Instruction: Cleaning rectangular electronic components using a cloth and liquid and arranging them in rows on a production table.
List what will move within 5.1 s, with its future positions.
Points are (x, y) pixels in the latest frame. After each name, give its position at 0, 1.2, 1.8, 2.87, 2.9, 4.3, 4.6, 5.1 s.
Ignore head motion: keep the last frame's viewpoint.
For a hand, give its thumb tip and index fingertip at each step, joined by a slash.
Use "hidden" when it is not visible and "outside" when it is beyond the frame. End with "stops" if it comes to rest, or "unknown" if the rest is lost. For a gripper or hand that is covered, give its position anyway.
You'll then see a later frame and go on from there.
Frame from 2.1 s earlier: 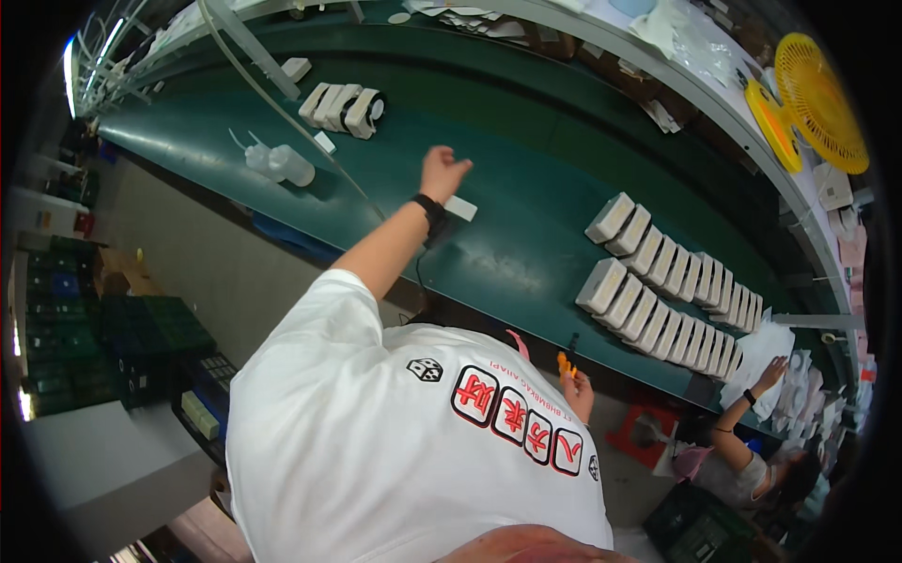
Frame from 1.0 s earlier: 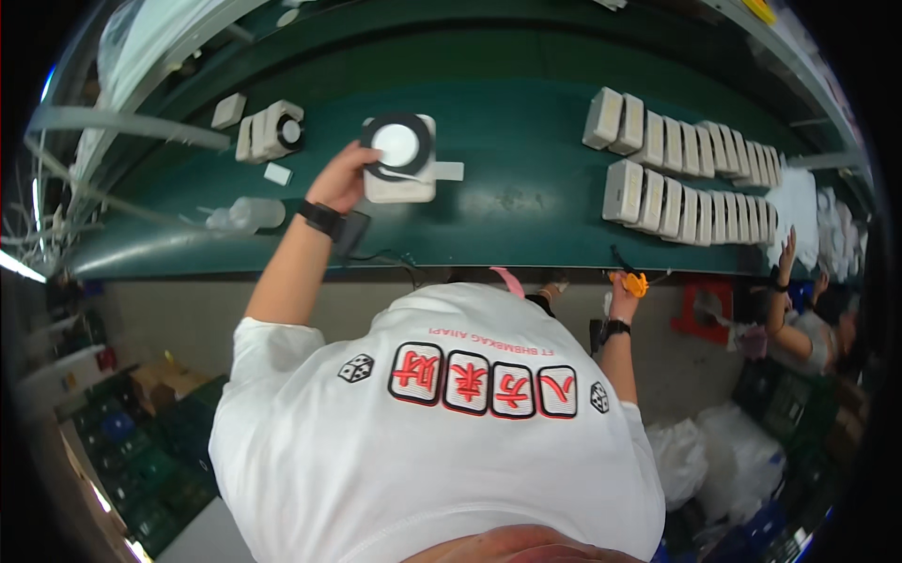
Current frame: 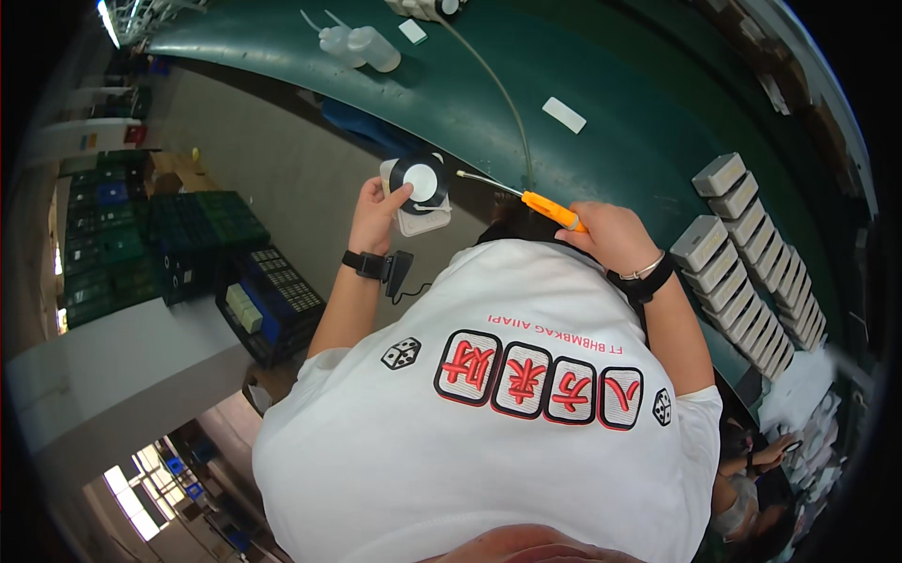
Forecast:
cream record-player-style speaker: (417, 191) (398, 173) (413, 166) (618, 144) (624, 146) (674, 214) (656, 221) (624, 227)
orange air blow gun: (551, 211) (524, 211) (555, 192) (653, 326) (655, 326) (670, 327) stops
white cleaning cloth: hidden hidden hidden hidden hidden (712, 246) (681, 218) (648, 213)
left hand: (408, 185)/(397, 175) (403, 182)/(386, 165) (404, 187)/(399, 157) (590, 117)/(610, 135) (594, 119)/(614, 138) (651, 174)/(661, 190) (639, 176)/(650, 195) (625, 186)/(631, 202)
right hand: (565, 235)/(583, 224) (540, 229)/(552, 217) (568, 216)/(581, 204) (643, 320)/(651, 327) (642, 317)/(649, 324) (711, 228)/(720, 235) (674, 216)/(688, 218) (660, 221)/(669, 221)

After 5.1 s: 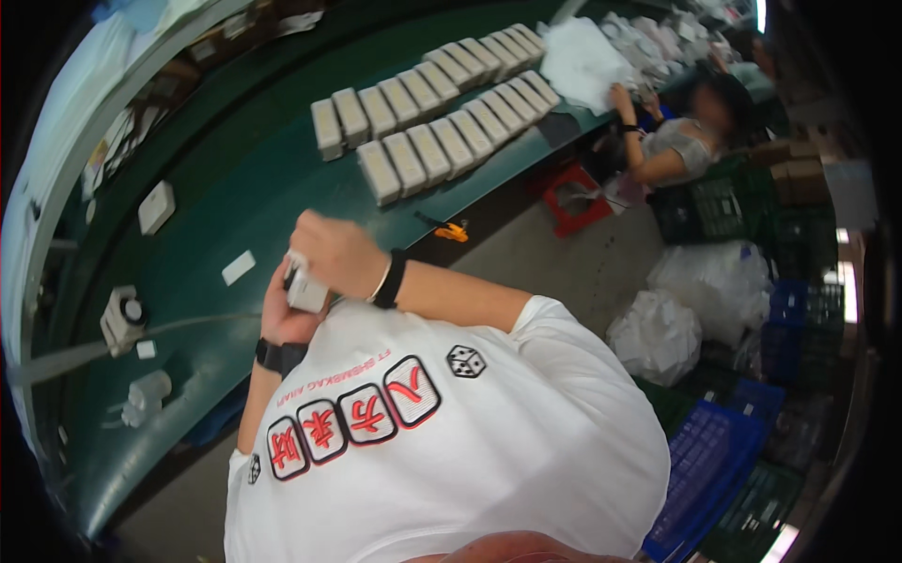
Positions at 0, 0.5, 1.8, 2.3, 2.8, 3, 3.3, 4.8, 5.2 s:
cream record-player-style speaker: (306, 284) (294, 281) (242, 293) (235, 273) (288, 239) (339, 205) (366, 184) stops
cream record-player-style speaker: (156, 207) (156, 207) (156, 207) (156, 207) (156, 207) (156, 207) (156, 207) (211, 297) (213, 377)
orange air blow gun: (450, 231) (450, 231) (450, 231) (450, 231) (450, 231) (450, 231) (450, 231) (467, 191) (336, 298)
white cleaning cloth: (297, 259) (303, 224) hidden hidden (333, 250) (371, 235) (381, 234) hidden hidden
white rectangular sponge block: (238, 266) (238, 266) (247, 228) (260, 246) (270, 259) stops
left hand: (292, 253)/(308, 251) (275, 271)/(289, 265) (228, 292)/(242, 281) (210, 273)/(210, 268) (283, 228)/(273, 238) (280, 219)/(280, 217) (246, 161)/(248, 168) (222, 294)/(238, 273) (220, 369)/(233, 348)
right hand: (310, 246)/(310, 239) (301, 229)/(302, 219) (289, 239)/(262, 226) (298, 262)/(285, 238) (327, 263)/(315, 225) (354, 236)/(366, 205) (372, 228)/(391, 206) (451, 199)/(451, 187) (337, 308)/(341, 288)

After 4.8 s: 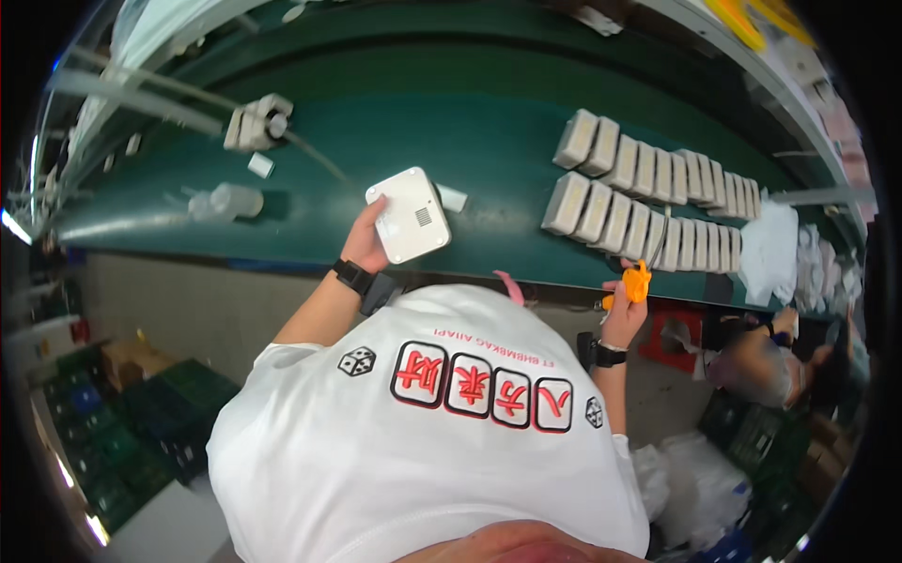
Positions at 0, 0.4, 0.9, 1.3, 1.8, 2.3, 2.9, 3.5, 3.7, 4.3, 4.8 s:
cream record-player-style speaker: (409, 214) (361, 265) (340, 285) (320, 280) (326, 303) (306, 302) (309, 268) (382, 241) (386, 231) (423, 203) (660, 275)
orange air blow gun: (636, 283) (478, 285) (441, 283) (444, 263) (446, 261) (449, 262) (473, 271) (596, 298) (599, 301) (593, 306) (593, 306)
left hand: (387, 197)/(411, 188) (327, 252)/(351, 241) (318, 274)/(323, 266) (327, 295)/(308, 270) (315, 297)/(312, 275) (314, 299)/(323, 288) (288, 285)/(301, 273) (379, 236)/(412, 240) (405, 228)/(425, 240) (446, 210)/(470, 214) (627, 251)/(638, 211)
right hand: (625, 283)/(630, 272) (489, 299)/(501, 283) (453, 292)/(474, 277) (455, 280)/(478, 274) (456, 275)/(476, 272) (459, 279)/(477, 267) (486, 290)/(492, 274) (580, 296)/(590, 292) (584, 291)/(589, 290) (577, 321)/(574, 319) (627, 312)/(649, 277)

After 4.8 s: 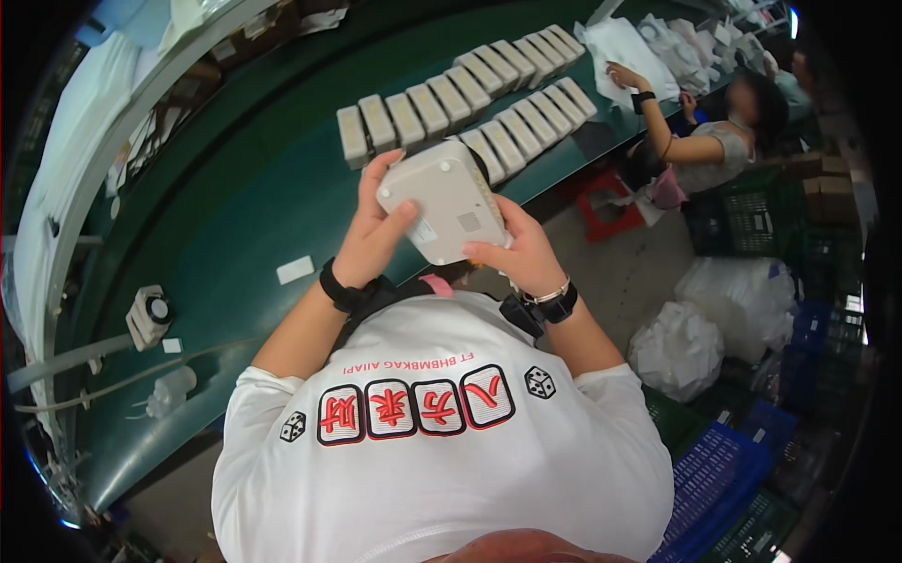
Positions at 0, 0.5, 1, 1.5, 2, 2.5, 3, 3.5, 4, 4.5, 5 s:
cream record-player-style speaker: (443, 201) (629, 119) (592, 93) stops
white cleaning cloth: hidden hidden hidden (606, 156) (534, 223) (537, 232) (509, 217) (462, 248) (478, 268) (444, 286) (392, 258)
left hand: (412, 205)/(401, 160) (350, 244)/(348, 235) (337, 281)/(340, 278) (452, 213)/(450, 190) (500, 223)/(507, 201) (502, 227)/(504, 207) (481, 216)/(484, 205) (445, 235)/(451, 228) (448, 234)/(455, 224) (393, 281)/(395, 265) (230, 388)/(242, 385)
right hand: (468, 249)/(469, 200) (619, 135)/(634, 126) (585, 123)/(610, 116) (612, 152)/(622, 143) (532, 225)/(532, 211) (541, 227)/(540, 215) (546, 219)/(539, 201) (528, 228)/(532, 184) (490, 281)/(481, 246) (458, 294)/(446, 274) (398, 245)/(404, 209)

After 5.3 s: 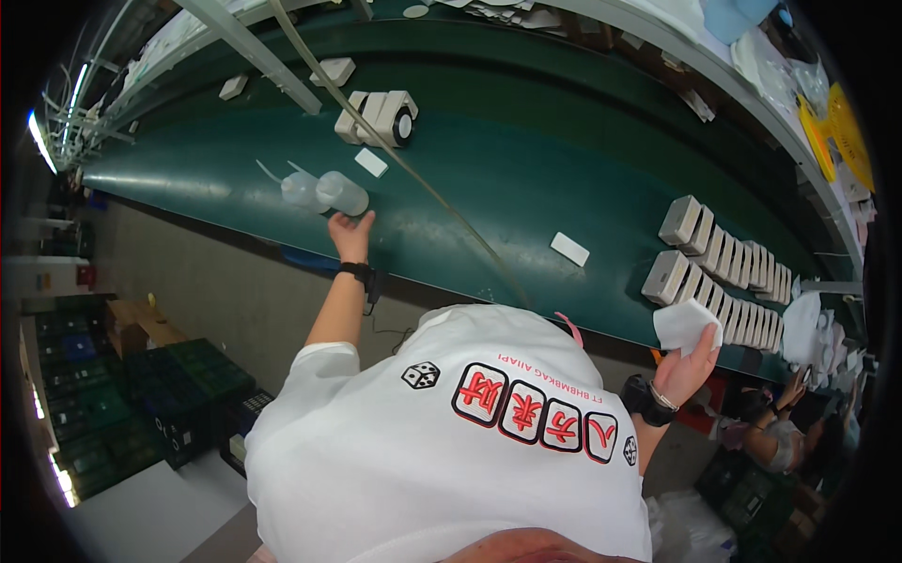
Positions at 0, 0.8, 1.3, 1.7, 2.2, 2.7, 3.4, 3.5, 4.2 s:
cream record-player-style speaker: (333, 72) (333, 72) (333, 72) (333, 72) (333, 72) (333, 72) (419, 76) (423, 75) (414, 235)
white cleaning cloth: (685, 327) (645, 264) (630, 256) (618, 262) (637, 272) (639, 303) (629, 366) (629, 368) (660, 289)
translucent squeeze bottle: (342, 194) (477, 288) (556, 315) (532, 315) (339, 221) (334, 203) stops
left hand: (375, 213)/(348, 211) (460, 314)/(455, 262) (528, 335)/(536, 287) (516, 337)/(514, 289) (357, 219)/(318, 219) (412, 190)/(391, 182) (420, 74)/(432, 84) (427, 74)/(439, 85) (377, 250)/(378, 238)
right hand: (713, 330)/(708, 316) (644, 273)/(655, 252) (632, 274)/(634, 242) (624, 279)/(623, 247) (647, 275)/(647, 254) (647, 303)/(650, 288) (636, 366)/(641, 357) (635, 368)/(640, 360) (661, 291)/(662, 276)

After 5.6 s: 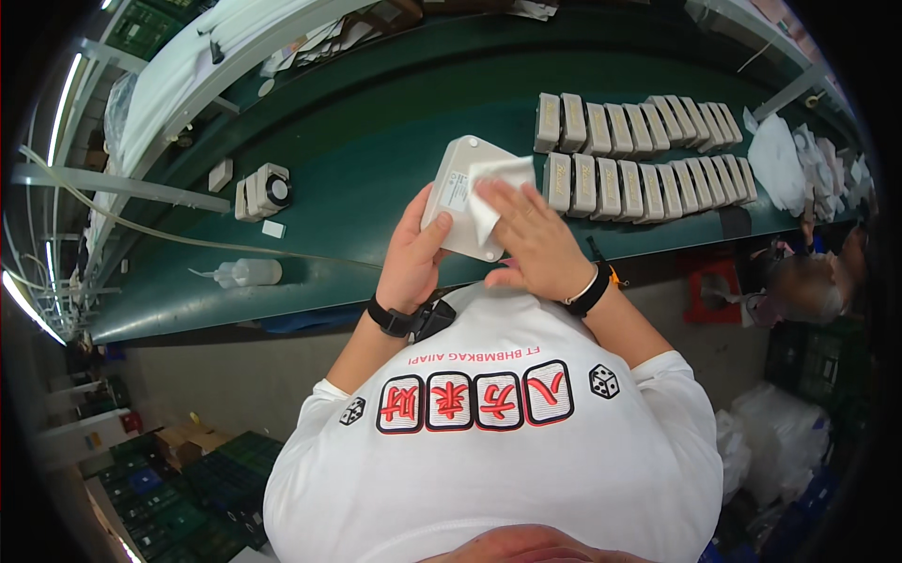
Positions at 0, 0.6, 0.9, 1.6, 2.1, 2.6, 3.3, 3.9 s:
cream record-player-style speaker: (472, 197) (457, 197) (478, 204) (497, 187) (486, 216) (420, 198) (382, 211) (355, 297)
orange air blow gun: (610, 273) (610, 273) (610, 273) (610, 273) (610, 273) (610, 273) (610, 273) (566, 233)
white cleaning cloth: (499, 191) (542, 184) (463, 215) (545, 161) (521, 168) (501, 201) (490, 216) (490, 216)
left hand: (443, 215)/(442, 187) (458, 229)/(418, 172) (469, 235)/(421, 175) (468, 214)/(433, 158) (467, 258)/(447, 186) (420, 226)/(404, 192) (367, 230)/(396, 227) (352, 307)/(356, 295)
right hand: (480, 286)/(493, 219) (559, 237)/(541, 188) (473, 307)/(480, 244) (538, 181)/(512, 160) (527, 244)/(525, 168) (502, 234)/(494, 188) (589, 289)/(589, 288) (564, 246)/(559, 232)

